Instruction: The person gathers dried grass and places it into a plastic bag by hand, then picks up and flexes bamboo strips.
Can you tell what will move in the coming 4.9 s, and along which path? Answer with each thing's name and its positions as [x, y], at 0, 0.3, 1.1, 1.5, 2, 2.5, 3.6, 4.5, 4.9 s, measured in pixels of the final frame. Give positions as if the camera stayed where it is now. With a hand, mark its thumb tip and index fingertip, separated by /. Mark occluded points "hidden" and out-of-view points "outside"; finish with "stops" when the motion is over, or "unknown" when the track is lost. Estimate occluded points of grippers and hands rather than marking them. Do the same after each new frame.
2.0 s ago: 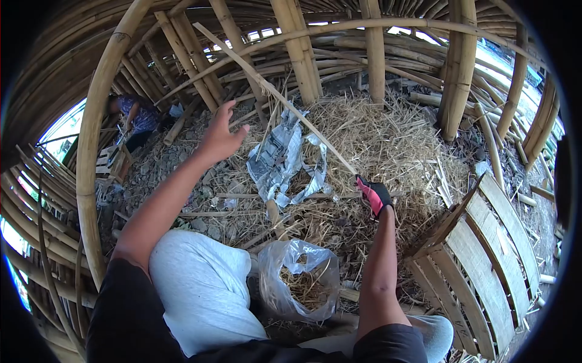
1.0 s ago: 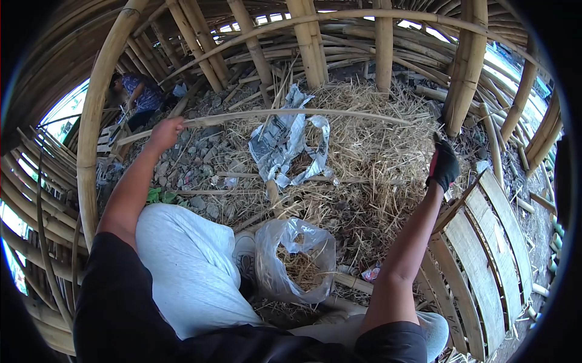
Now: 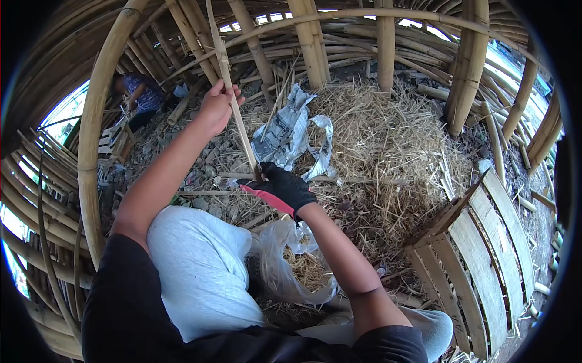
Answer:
thin pale bamboo strip: [229, 91] [234, 97] [257, 121] [242, 131] [252, 93] [269, 116] stops
long flat bamboo strip: [318, 179] [318, 179] [318, 179] [318, 179] [318, 179] [318, 179] [330, 164] [345, 157] [369, 121]
left hand: [234, 89]/[236, 81] [239, 94]/[238, 89] [275, 161]/[279, 161] [230, 151]/[237, 151] [241, 108]/[239, 109] [258, 190]/[263, 181] [267, 210]/[274, 206] [272, 209]/[280, 204] [277, 175]/[284, 160]
right hand: [248, 181]/[264, 174] [274, 180]/[276, 189] [270, 176]/[277, 195] [278, 168]/[284, 185] [290, 167]/[293, 183] [334, 159]/[333, 172] [345, 177]/[348, 177] [370, 170]/[369, 169] [414, 123]/[413, 122]

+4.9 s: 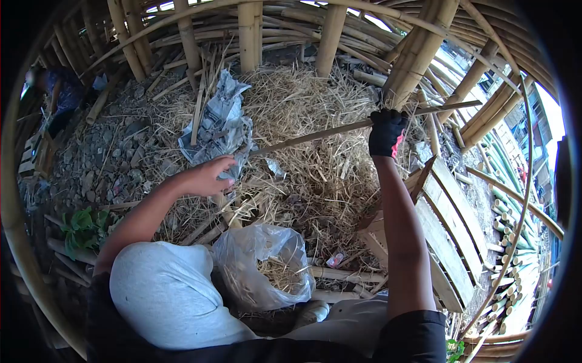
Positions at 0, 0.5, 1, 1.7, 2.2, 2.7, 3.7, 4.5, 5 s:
long flat bamboo strip: [356, 125] [346, 112] [327, 122] [195, 151] [201, 71] [240, 74] [227, 76] [290, 118] [279, 141]
left hand: [231, 182]/[235, 162] [186, 150]/[193, 120] [256, 163]/[244, 156] [282, 80]/[272, 28] [241, 55]/[235, 52] [246, 62]/[244, 62] [284, 81]/[278, 79] [303, 126]/[319, 84] [202, 138]/[195, 131]
right hand: [377, 119]/[376, 117] [418, 136]/[416, 129] [376, 126]/[373, 119] [302, 155]/[295, 151] [287, 153]/[288, 144] [315, 151]/[328, 118] [306, 167]/[314, 158] [314, 125]/[315, 115] [320, 141]/[325, 152]

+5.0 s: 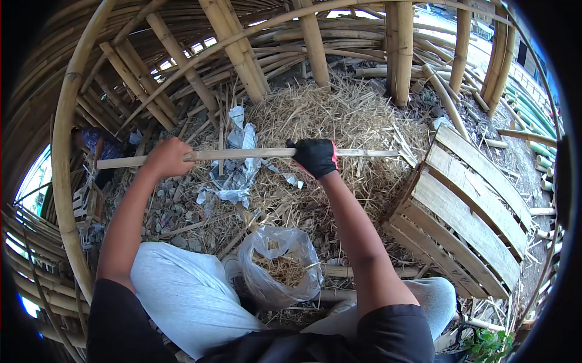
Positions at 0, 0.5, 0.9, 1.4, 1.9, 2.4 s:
long flat bamboo strip: [250, 153] [245, 148] [216, 159] [199, 162] [195, 160] [184, 178]
left hand: [189, 164]/[186, 160] [181, 158]/[182, 143] [221, 166]/[227, 159] [215, 170]/[219, 170] [230, 182]/[229, 176] [178, 183]/[187, 174]
right hand: [289, 145]/[301, 153] [328, 149]/[334, 154] [292, 170]/[303, 162] [308, 186]/[313, 191] [314, 187]/[318, 194] [280, 185]/[285, 197]

